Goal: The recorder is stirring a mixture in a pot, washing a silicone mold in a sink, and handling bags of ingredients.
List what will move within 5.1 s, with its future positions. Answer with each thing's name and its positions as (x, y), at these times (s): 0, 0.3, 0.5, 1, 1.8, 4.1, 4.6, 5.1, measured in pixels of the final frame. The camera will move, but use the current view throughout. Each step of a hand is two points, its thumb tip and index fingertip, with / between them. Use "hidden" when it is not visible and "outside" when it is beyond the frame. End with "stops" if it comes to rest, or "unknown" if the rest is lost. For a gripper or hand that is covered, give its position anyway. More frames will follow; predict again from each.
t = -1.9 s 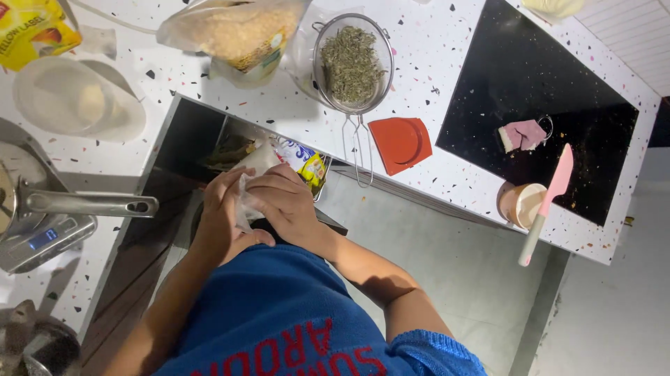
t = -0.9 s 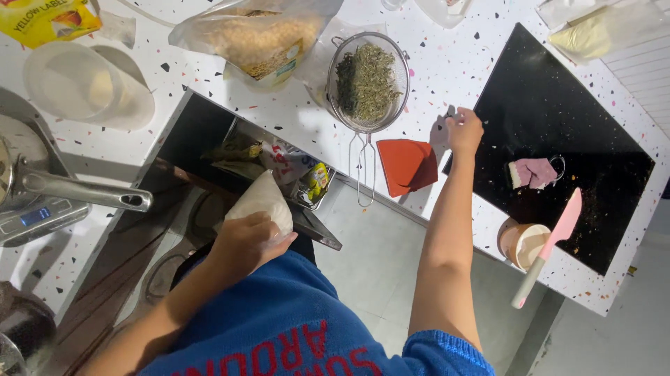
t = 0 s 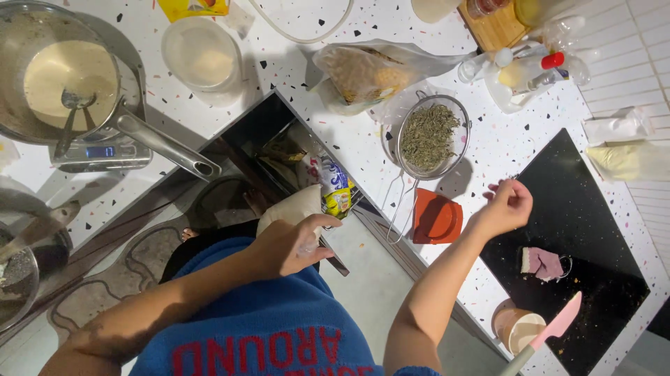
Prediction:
clear plastic bag of white sugar: (291, 217) (295, 211) (296, 204) (301, 210) (286, 205) (157, 327) (185, 321) (169, 335)
left hand: (330, 256)/(332, 222) (331, 243)/(336, 213) (324, 236)/(324, 224) (322, 242)/(317, 231) (326, 231)/(318, 216) (203, 303)/(201, 287) (165, 305)/(183, 256) outside
right hand: (503, 180)/(507, 180) (343, 229)/(347, 224) (329, 235)/(332, 232) (423, 230)/(487, 197) (323, 229)/(328, 220) unknown

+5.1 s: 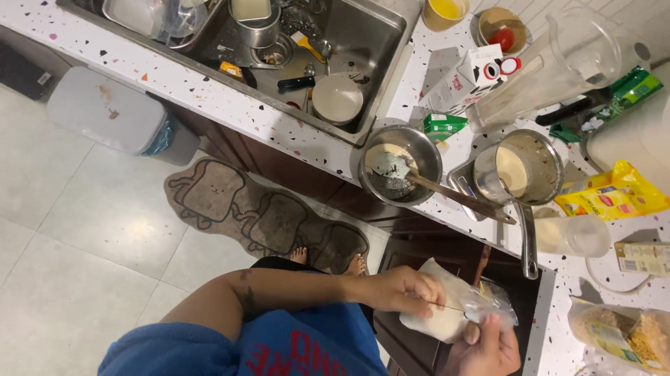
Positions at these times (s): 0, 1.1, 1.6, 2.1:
clear plastic bag of white sugar: (442, 305) (439, 309) (470, 323) (481, 357)
left hand: (430, 313)/(423, 317) (455, 334)/(438, 319) (517, 356)/(523, 348) outside
right hand: (495, 319)/(481, 324) (474, 318)/(474, 313) unknown

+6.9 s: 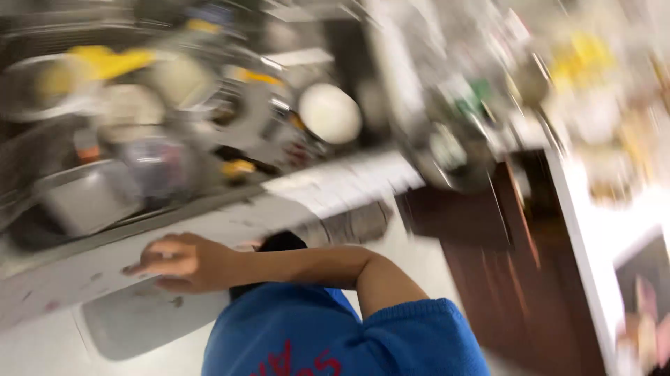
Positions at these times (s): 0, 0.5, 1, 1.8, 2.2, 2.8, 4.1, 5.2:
clear plastic bag of white sugar: hidden (512, 204) (512, 204) (488, 201) (488, 213) (483, 229) (513, 238) (535, 274)
right hand: (158, 286)/(132, 271) (409, 317)/(412, 306) (533, 291)/(534, 286) (500, 201)/(500, 197) (509, 224)/(509, 222) (506, 248)/(502, 247) (533, 249)/(523, 244) (556, 288)/(537, 279)

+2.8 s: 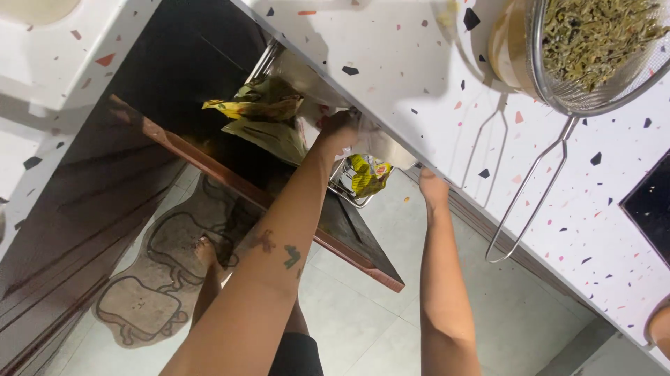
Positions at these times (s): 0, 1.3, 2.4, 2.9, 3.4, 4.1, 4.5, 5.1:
clear plastic bag of white sugar: (382, 144) (393, 182) (363, 338) outside outside outside outside outside
wide dish rack drawer with brown front: (515, 276) (515, 276) (515, 276) (515, 276) (515, 276) (515, 276) (547, 309) (567, 311)
left hand: (373, 128)/(360, 111) (374, 141)/(371, 142) outside/(350, 334) unknown
right hand: (429, 163)/(426, 159) (434, 193)/(418, 185) (433, 335)/(403, 311) unknown

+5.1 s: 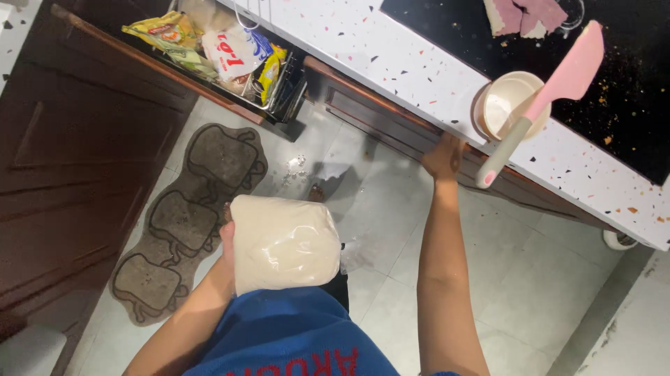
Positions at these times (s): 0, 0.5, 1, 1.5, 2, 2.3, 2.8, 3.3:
clear plastic bag of white sugar: (285, 244) (280, 232) (290, 228) (297, 227) (308, 234) (314, 231) (336, 192) (348, 76)
black bowl: hidden (428, 180) (428, 180) (388, 240) (399, 253) (409, 255) (393, 184) (386, 51)
wide dish rack drawer with brown front: (440, 146) (410, 201) (398, 244) (385, 262) stops
left hand: (227, 224)/(274, 210) (225, 206)/(272, 192) (242, 198)/(284, 187) (250, 199)/(287, 191) (265, 200)/(302, 197) (273, 195)/(312, 193) (283, 158)/(331, 157) (309, 45)/(349, 49)
right hand: (428, 156)/(449, 126) (391, 214)/(398, 194) (370, 243)/(379, 231) (395, 237)/(386, 217) (395, 262)/(391, 242) (400, 273)/(396, 256) (386, 249)/(381, 240) (390, 139)/(385, 129)

